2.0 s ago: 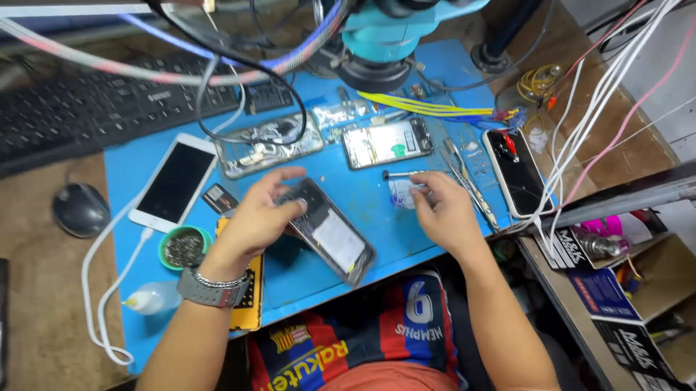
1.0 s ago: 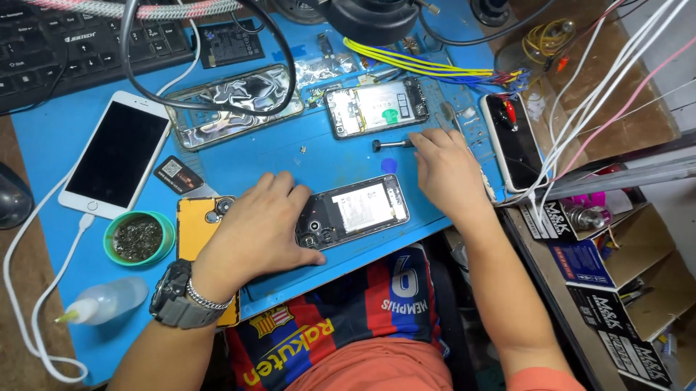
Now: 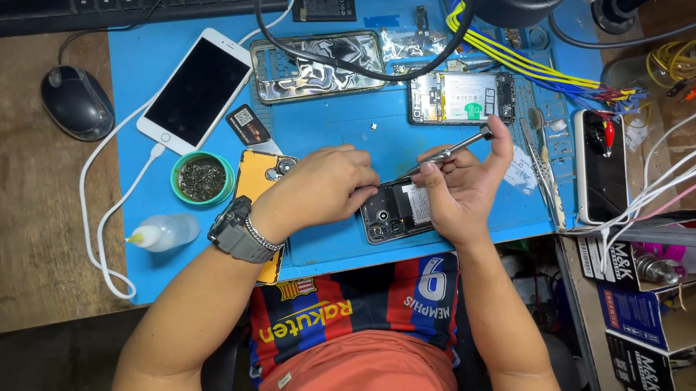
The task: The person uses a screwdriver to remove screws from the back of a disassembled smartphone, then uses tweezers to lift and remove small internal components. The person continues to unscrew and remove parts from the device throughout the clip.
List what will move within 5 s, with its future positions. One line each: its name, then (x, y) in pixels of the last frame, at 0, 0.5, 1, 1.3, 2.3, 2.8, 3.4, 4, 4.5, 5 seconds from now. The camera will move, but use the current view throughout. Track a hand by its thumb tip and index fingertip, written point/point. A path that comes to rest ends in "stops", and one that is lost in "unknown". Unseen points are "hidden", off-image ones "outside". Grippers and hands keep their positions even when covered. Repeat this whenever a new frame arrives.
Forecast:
precision screwdriver: (440, 155) (448, 150) (446, 158) (414, 209) (405, 187) (407, 193) (411, 185) (410, 186) (420, 186) (412, 191)
clear squeeze bottle with yellow nozzle: (164, 232) (164, 232) (164, 232) (164, 232) (164, 232) (164, 232) (164, 232) (142, 221) (130, 210) (130, 210)
left hand: (373, 194)/(366, 193) (377, 172)/(373, 166) (354, 151)/(346, 146) (352, 150)/(343, 152) (158, 359)/(147, 365) (278, 275)/(229, 251) (250, 262)/(232, 238) (171, 229)/(123, 249) (216, 282)/(193, 319) outside
right hand: (430, 164)/(497, 121) (431, 161)/(496, 116) (425, 172)/(485, 127) (389, 207)/(407, 192) (399, 171)/(408, 155) (411, 178)/(426, 157) (404, 175)/(413, 146) (413, 173)/(416, 149) (427, 167)/(422, 148) (416, 174)/(424, 149)

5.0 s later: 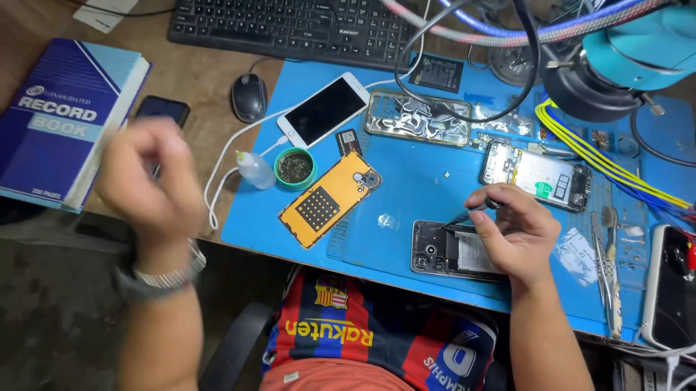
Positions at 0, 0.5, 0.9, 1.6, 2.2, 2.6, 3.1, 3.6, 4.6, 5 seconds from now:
black smartphone with exposed battery: (464, 251) (464, 251) (464, 251) (478, 255) (477, 253) (470, 257) (465, 245) (474, 245) (487, 250) (476, 248)
precision screwdriver: (468, 214) (472, 210) (472, 216) (497, 197) (462, 207) (449, 213) (445, 201) (455, 202) (458, 206) (450, 206)
left hand: (161, 133)/(175, 138) (245, 67)/(251, 33) (351, 222)/(368, 216) (434, 225)/(429, 222) (406, 191)/(417, 187) (424, 252)/(420, 221) (425, 249)/(421, 218) (420, 238)/(422, 220) (425, 223)/(427, 216) (411, 223)/(421, 223)
right hand: (475, 213)/(487, 192) (474, 211)/(490, 184) (467, 218)/(481, 197) (515, 189)/(538, 159) (466, 200)/(475, 182) (442, 215)/(457, 191) (451, 199)/(448, 183) (455, 203)/(455, 186) (455, 198)/(457, 183) (450, 201)/(452, 185)

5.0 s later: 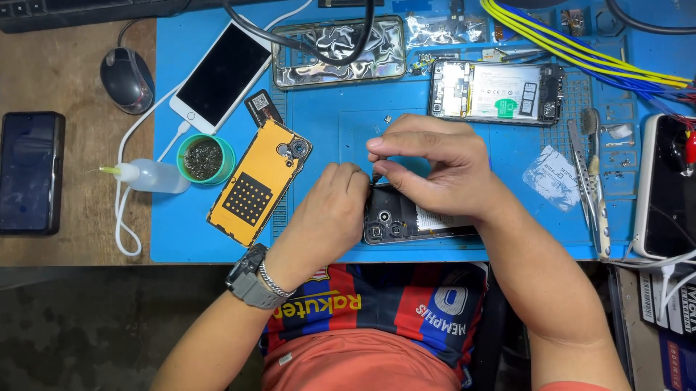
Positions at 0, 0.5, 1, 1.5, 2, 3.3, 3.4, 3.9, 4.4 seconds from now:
precision screwdriver: (375, 174) (375, 173) (375, 174) (380, 171) (380, 168) (396, 136) (391, 137) (395, 143) (381, 161)
left hand: (352, 193)/(365, 188) (359, 189)/(363, 190) (357, 199)/(358, 191) (360, 182)/(361, 185) (354, 196)/(362, 187) (351, 293)/(358, 291) (374, 291)/(350, 300) (361, 226)/(354, 194) (333, 152)/(346, 144)
right hand: (377, 166)/(369, 148) (376, 166)/(367, 151) (375, 167)/(367, 152) (386, 158)/(365, 153) (375, 167)/(366, 143) (405, 128)/(416, 85) (405, 127)/(413, 83) (413, 131)/(424, 84) (391, 154)/(388, 116)

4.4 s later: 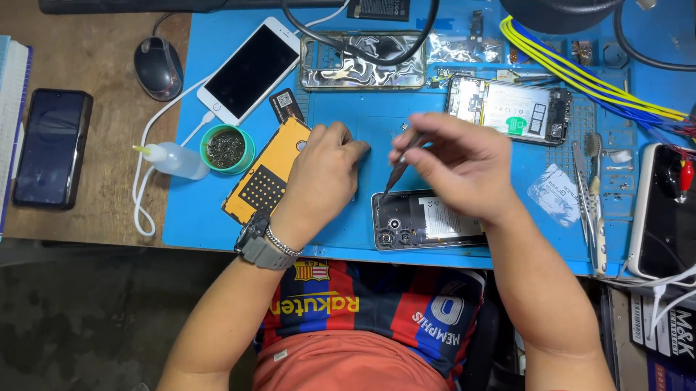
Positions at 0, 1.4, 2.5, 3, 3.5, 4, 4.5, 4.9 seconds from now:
precision screwdriver: (401, 163) (381, 196) (409, 175) (397, 207) (391, 188) (402, 195) stops
orange phone back cover: (269, 174) (269, 174) (269, 174) (269, 174) (290, 180) (277, 181) (270, 186) (265, 194)
left hand: (351, 154)/(363, 148) (374, 221)/(378, 201) (373, 216)/(374, 208) (355, 156)/(355, 155) (379, 188)/(383, 182) (350, 176)/(358, 169) (334, 173)/(328, 150) (338, 170)/(328, 149)
right hand: (410, 158)/(412, 122) (383, 204)/(382, 195) (404, 174)/(399, 138) (399, 204)/(384, 201) (408, 198)/(396, 194) (415, 185)/(396, 187) (410, 182)/(394, 175) (405, 193)/(398, 184)

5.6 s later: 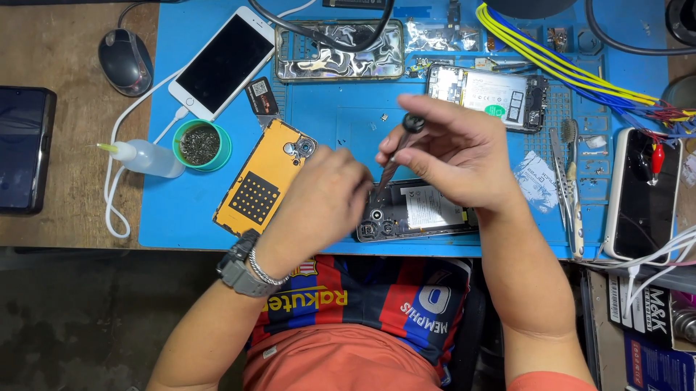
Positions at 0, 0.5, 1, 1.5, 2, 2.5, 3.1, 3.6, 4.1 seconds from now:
black smartphone with exposed battery: (415, 211) (415, 211) (415, 211) (415, 211) (395, 219) (390, 216) (396, 216) (405, 217) (405, 217)
precision screwdriver: (396, 155) (366, 182) (360, 209) (364, 203) (364, 200) (361, 196) (364, 195) (373, 186) (366, 213)
left hand: (365, 187)/(366, 183) (343, 153)/(348, 151) (334, 143)/(345, 139) (339, 174)/(348, 167) (354, 223)/(361, 211) (355, 222)/(359, 211) (360, 222)/(360, 215) (334, 151)/(336, 151) (333, 141)/(339, 141)
right hand: (397, 160)/(401, 101) (365, 188)/(356, 157) (366, 220)/(362, 204) (369, 205)/(357, 196) (377, 196)/(357, 191) (369, 193)/(352, 186) (374, 193)/(363, 170) (373, 188)/(363, 161) (372, 218)/(365, 215)

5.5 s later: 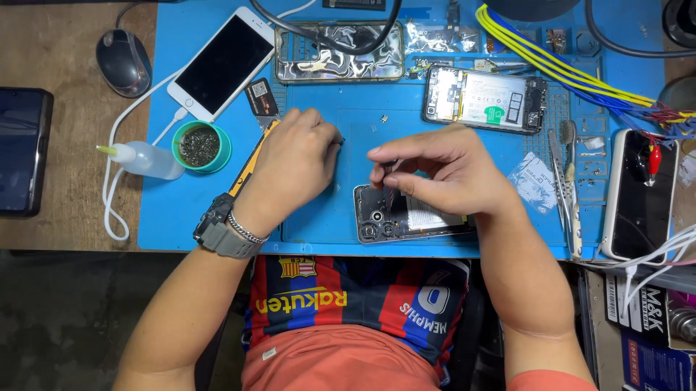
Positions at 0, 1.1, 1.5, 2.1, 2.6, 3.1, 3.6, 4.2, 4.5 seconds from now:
precision screwdriver: (390, 185) hidden hidden (405, 152) (400, 151) (361, 202) hidden hidden hidden
left hand: (330, 145)/(331, 144) (383, 232)/(380, 221) (384, 228)/(374, 226) (360, 183)/(359, 184) (327, 141)/(334, 140) (356, 245)/(363, 223) (361, 245)/(353, 236) (363, 244)/(358, 229) (365, 243)/(359, 228)
right hand: (386, 183)/(374, 157) (388, 211)/(382, 209) (387, 217)/(378, 206) (411, 148)/(414, 104) (398, 146)/(397, 105) (363, 202)/(355, 176) (363, 259)/(350, 252) (362, 255)/(349, 245) (365, 238)/(359, 240)

